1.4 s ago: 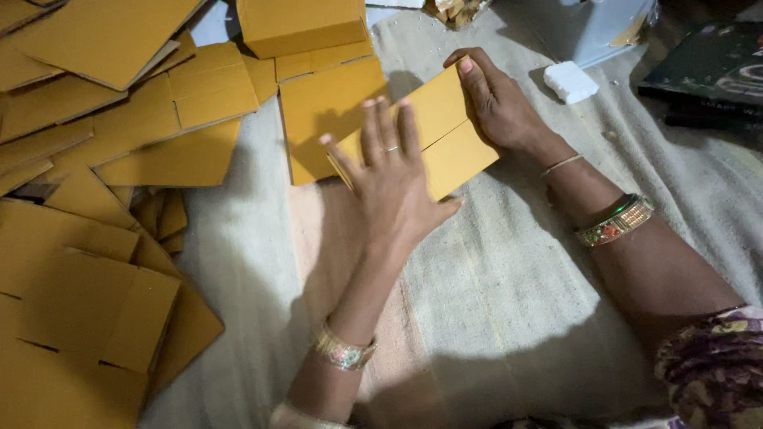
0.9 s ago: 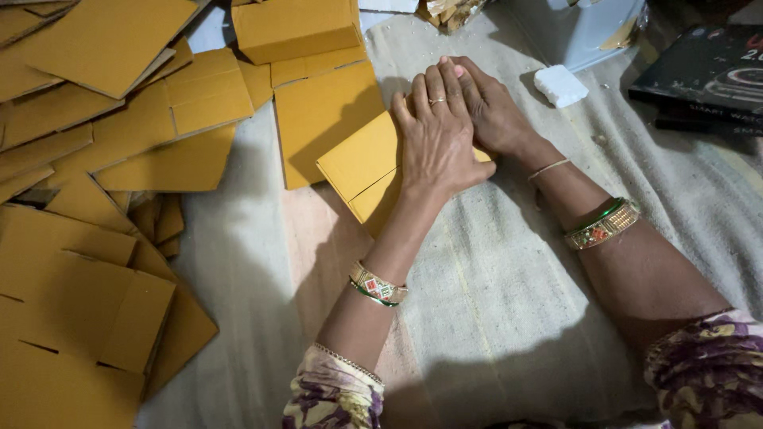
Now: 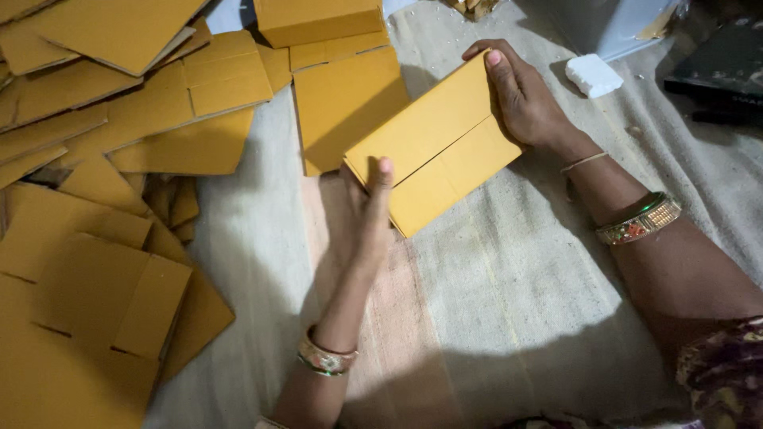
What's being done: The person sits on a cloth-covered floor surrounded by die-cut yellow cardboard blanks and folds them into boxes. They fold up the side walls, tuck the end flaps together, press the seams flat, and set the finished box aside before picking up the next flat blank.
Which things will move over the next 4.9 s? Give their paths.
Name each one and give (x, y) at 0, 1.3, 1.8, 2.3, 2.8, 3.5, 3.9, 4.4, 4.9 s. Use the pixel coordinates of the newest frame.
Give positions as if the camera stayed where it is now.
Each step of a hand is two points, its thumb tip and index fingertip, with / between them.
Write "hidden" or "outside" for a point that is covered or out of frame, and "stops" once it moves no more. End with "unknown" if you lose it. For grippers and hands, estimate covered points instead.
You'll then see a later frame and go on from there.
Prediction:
yellow cardboard box: (432, 145) (424, 156) (460, 141) (473, 159) (468, 167) (463, 151) (458, 154) (444, 168) (455, 157)
left hand: (382, 170)/(341, 146) (393, 167)/(369, 145) (441, 208)/(385, 166) (442, 213)/(406, 182) (429, 202)/(422, 191) (470, 263)/(436, 174) (510, 184)/(440, 108) (531, 150)/(462, 59) (460, 223)/(400, 134)
right hand: (494, 54)/(468, 58) (455, 84)/(450, 48) (548, 38)/(516, 35) (458, 138)/(454, 145) (507, 89)/(485, 76) (491, 91)/(468, 81) (483, 89)/(467, 88) (493, 99)/(469, 88) (484, 96)/(467, 89)

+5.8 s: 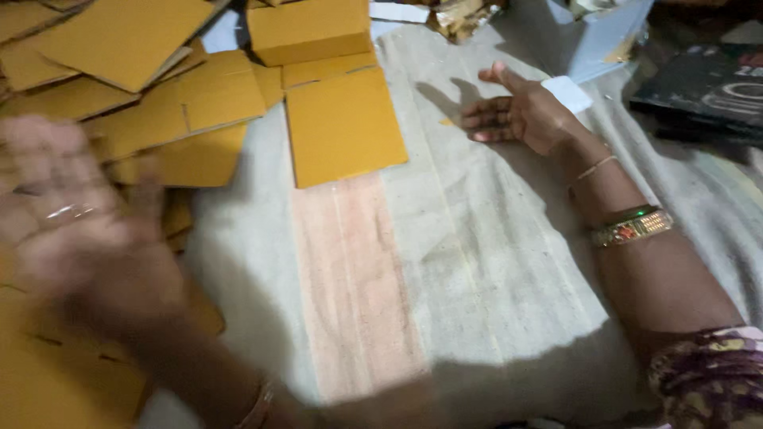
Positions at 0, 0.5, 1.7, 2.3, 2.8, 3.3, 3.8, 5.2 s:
yellow cardboard box blank: (342, 117) (354, 110) (425, 140) (418, 133) (426, 135) (416, 132) (422, 130) (426, 154)
left hand: (22, 251)/(3, 171) (344, 155)/(323, 167) (321, 195)/(316, 114) (330, 195)/(321, 106) (366, 182)/(366, 140) (361, 168)/(359, 156) (366, 168)/(363, 161) (353, 164)/(349, 144)
right hand: (500, 65)/(479, 78) (469, 105)/(459, 114) (582, 52)/(510, 23) (489, 46)/(481, 19) (474, 124)/(479, 38) (507, 85)/(503, 70) (492, 170)/(482, 132) (481, 121)/(466, 98)

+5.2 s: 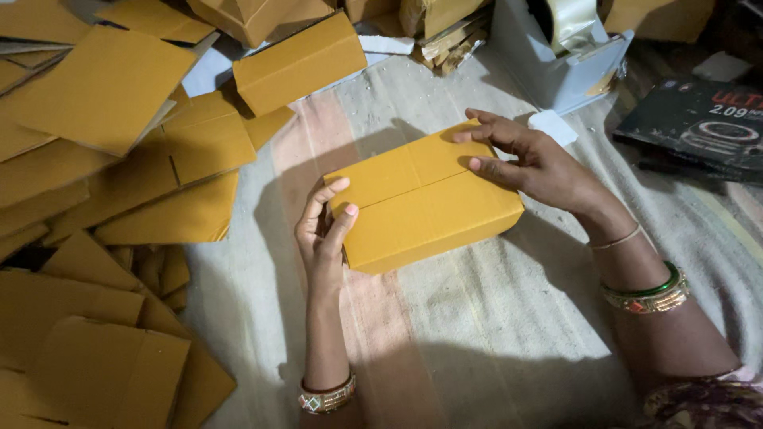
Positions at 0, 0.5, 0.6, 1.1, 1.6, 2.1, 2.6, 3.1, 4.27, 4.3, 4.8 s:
yellow cardboard box blank: (423, 197) (425, 199) (425, 198) (431, 202) (424, 203) (427, 203) (417, 203) (423, 201) (406, 169) stops
left hand: (352, 209)/(345, 188) (348, 216)/(345, 186) (348, 215)/(345, 185) (377, 212)/(359, 204) (354, 206)/(334, 166) (363, 213)/(351, 175) (358, 208)/(345, 190) (351, 211)/(360, 204) (390, 251)/(306, 170) (389, 248)/(306, 170) (384, 241)/(367, 208)
right hand: (475, 166)/(459, 141) (473, 167)/(455, 152) (474, 170)/(457, 155) (379, 266)/(388, 195) (478, 165)/(481, 113) (382, 263)/(370, 204) (454, 180)/(469, 119) (454, 183)/(497, 112) (472, 196)/(462, 110) (469, 194)/(458, 114) (474, 179)/(469, 122)

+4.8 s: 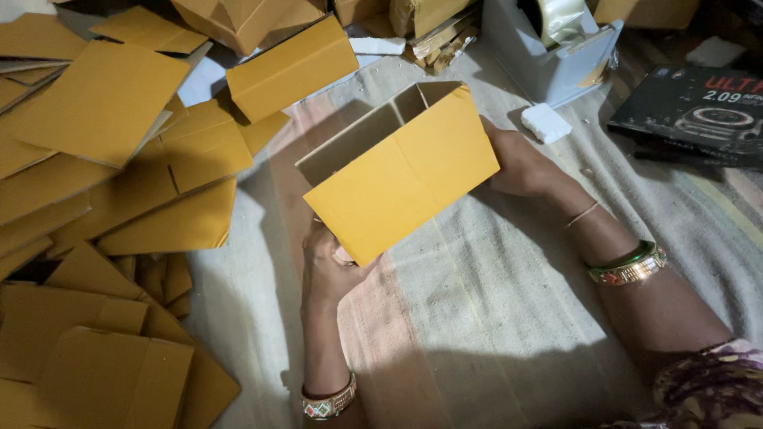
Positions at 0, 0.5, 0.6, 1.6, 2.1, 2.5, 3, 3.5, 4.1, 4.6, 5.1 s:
yellow cardboard box blank: (399, 173) (407, 188) (408, 189) (420, 210) (420, 212) (419, 210) (425, 217) (424, 217) (417, 220) (417, 195) (422, 191)
left hand: (382, 241)/(364, 208) (371, 304)/(351, 206) (364, 298)/(358, 222) (369, 251)/(388, 258) (374, 258)/(375, 256) (374, 251)/(367, 254) (378, 259)/(358, 226) (369, 243)/(359, 239) (367, 253)/(336, 224) (373, 232)/(335, 187) (398, 224)/(346, 172)
right hand: (470, 175)/(463, 119) (486, 124)/(480, 125) (492, 122)/(477, 131) (497, 203)/(487, 194) (491, 174)/(484, 180) (478, 144)/(482, 145) (473, 184)/(480, 151) (452, 161)/(476, 156) (435, 175)/(455, 177) (455, 144)/(453, 95) (473, 117)/(453, 111)

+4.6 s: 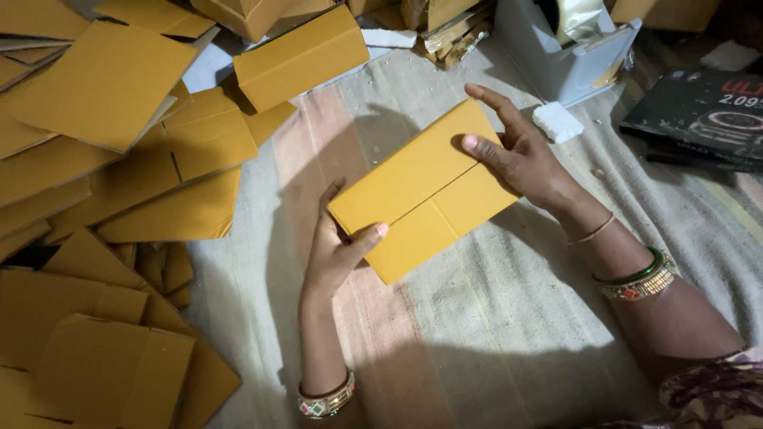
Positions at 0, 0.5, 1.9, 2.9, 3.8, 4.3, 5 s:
yellow cardboard box blank: (426, 191) (430, 187) (419, 177) (423, 179) (430, 176) (424, 174) (432, 190)
left hand: (380, 227)/(342, 181) (405, 220)/(353, 166) (493, 185)/(473, 87) (405, 205)/(365, 165) (388, 189)/(381, 180) (390, 186)/(381, 176) (415, 199)/(397, 176)
right hand: (468, 140)/(466, 91) (486, 114)/(464, 108) (483, 100)/(464, 89) (481, 101)/(457, 97) (407, 209)/(401, 141) (458, 124)/(453, 82) (445, 136)/(433, 109)

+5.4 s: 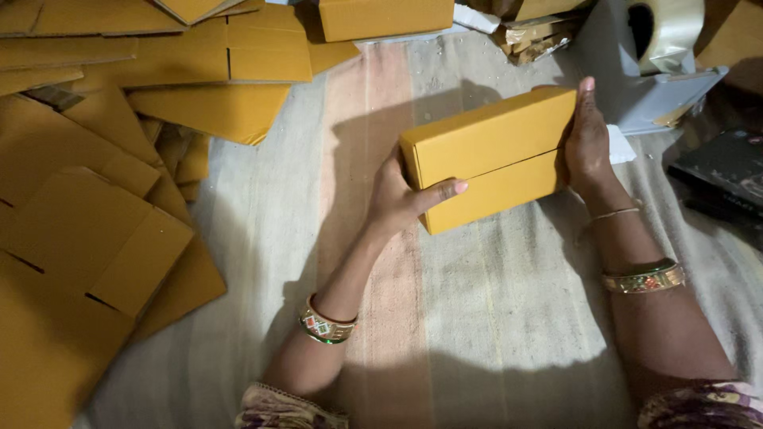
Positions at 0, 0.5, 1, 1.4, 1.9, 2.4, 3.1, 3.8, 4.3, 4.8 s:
yellow cardboard box blank: (491, 157) (497, 169) (487, 166) (476, 160) (471, 166) (484, 168) (479, 159) (478, 159) (508, 162) (491, 160)
left hand: (461, 188)/(437, 144) (454, 202)/(471, 191) (462, 261)/(454, 161) (535, 201)/(488, 108) (548, 193)/(505, 98) (476, 202)/(417, 127) (443, 169)/(424, 152) (451, 170)/(423, 149) (472, 202)/(441, 157) (463, 191)/(435, 157)
right hand: (590, 87)/(541, 103) (572, 105)/(540, 114) (530, 119)/(520, 100) (529, 120)/(517, 102) (530, 121)/(512, 104) (537, 121)/(522, 102) (462, 156)/(460, 109) (547, 92)/(545, 69) (448, 163)/(443, 151) (597, 84)/(552, 74)

